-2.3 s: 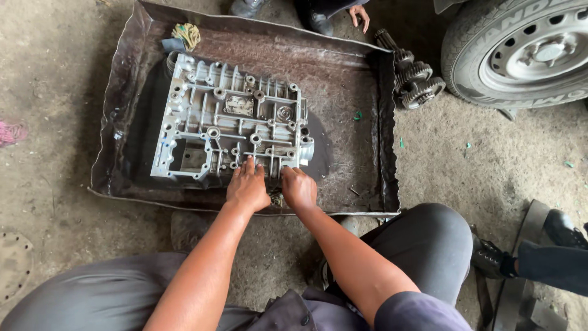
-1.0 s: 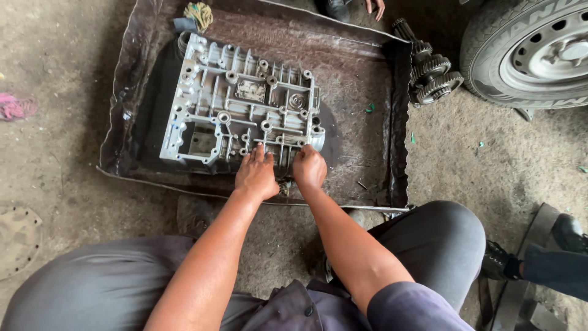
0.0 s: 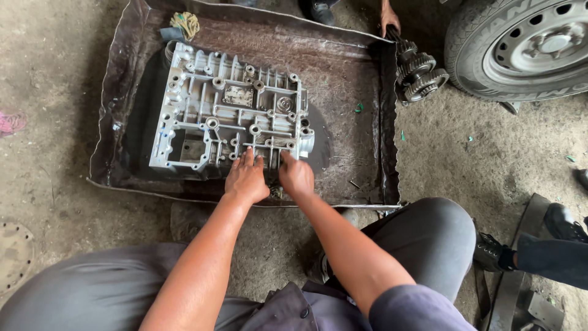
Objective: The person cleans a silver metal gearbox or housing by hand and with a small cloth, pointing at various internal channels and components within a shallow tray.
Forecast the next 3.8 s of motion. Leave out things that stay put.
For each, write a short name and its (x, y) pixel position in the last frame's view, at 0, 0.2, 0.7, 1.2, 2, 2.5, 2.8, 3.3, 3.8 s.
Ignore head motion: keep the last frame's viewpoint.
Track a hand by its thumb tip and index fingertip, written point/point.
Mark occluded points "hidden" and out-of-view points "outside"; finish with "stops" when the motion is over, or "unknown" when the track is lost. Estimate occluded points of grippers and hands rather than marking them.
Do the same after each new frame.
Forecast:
small olive-green cleaning cloth: (277, 186) (277, 185) (275, 183) (277, 180) (275, 189) (282, 185) (289, 174) (283, 177) (282, 178)
right hand: (285, 164)/(284, 153) (285, 169)/(283, 156) (281, 165)/(284, 150) (277, 185)/(284, 156) (283, 190)/(283, 166) (292, 167)/(292, 160) (299, 164)/(299, 163) (293, 159)/(290, 161) (290, 162)/(291, 161)

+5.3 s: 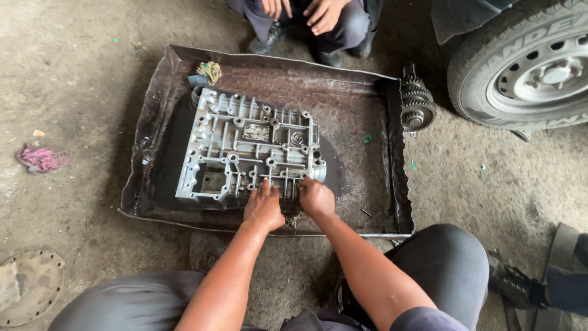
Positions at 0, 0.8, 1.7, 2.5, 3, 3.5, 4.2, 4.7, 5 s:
small olive-green cleaning cloth: (295, 208) (290, 212) (292, 213) (296, 213) (329, 205) (323, 215) (332, 186) (330, 205) (328, 215)
left hand: (276, 215)/(272, 185) (276, 215)/(272, 185) (276, 215)/(272, 187) (278, 216)/(273, 189) (275, 186)/(269, 176) (281, 175)/(271, 165) (280, 176)/(272, 165) (281, 178)/(272, 168) (280, 180)/(273, 170)
right hand: (304, 187)/(305, 188) (299, 195)/(298, 194) (303, 198)/(301, 198) (308, 205)/(304, 204) (341, 200)/(339, 197) (301, 228)/(307, 220) (338, 181)/(339, 176) (315, 225)/(321, 225) (327, 212)/(336, 196)

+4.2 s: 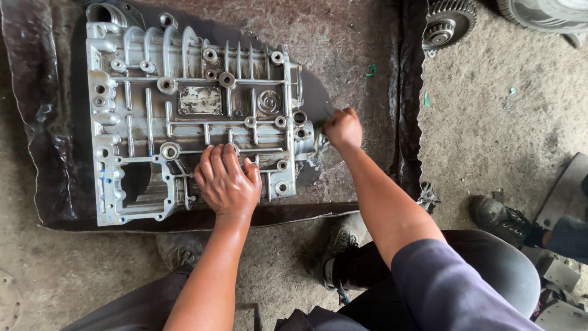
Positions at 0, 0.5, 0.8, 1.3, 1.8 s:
small olive-green cleaning cloth: (322, 134) (320, 151) (317, 168) (312, 169) (269, 144)
left hand: (244, 159)/(228, 146) (245, 163)/(229, 149) (244, 165)/(231, 151) (241, 169)/(231, 156) (253, 174)/(222, 149)
right hand: (331, 127)/(333, 119) (301, 179)/(309, 175) (316, 166)/(328, 142) (310, 173)/(319, 169) (281, 159)/(290, 142)

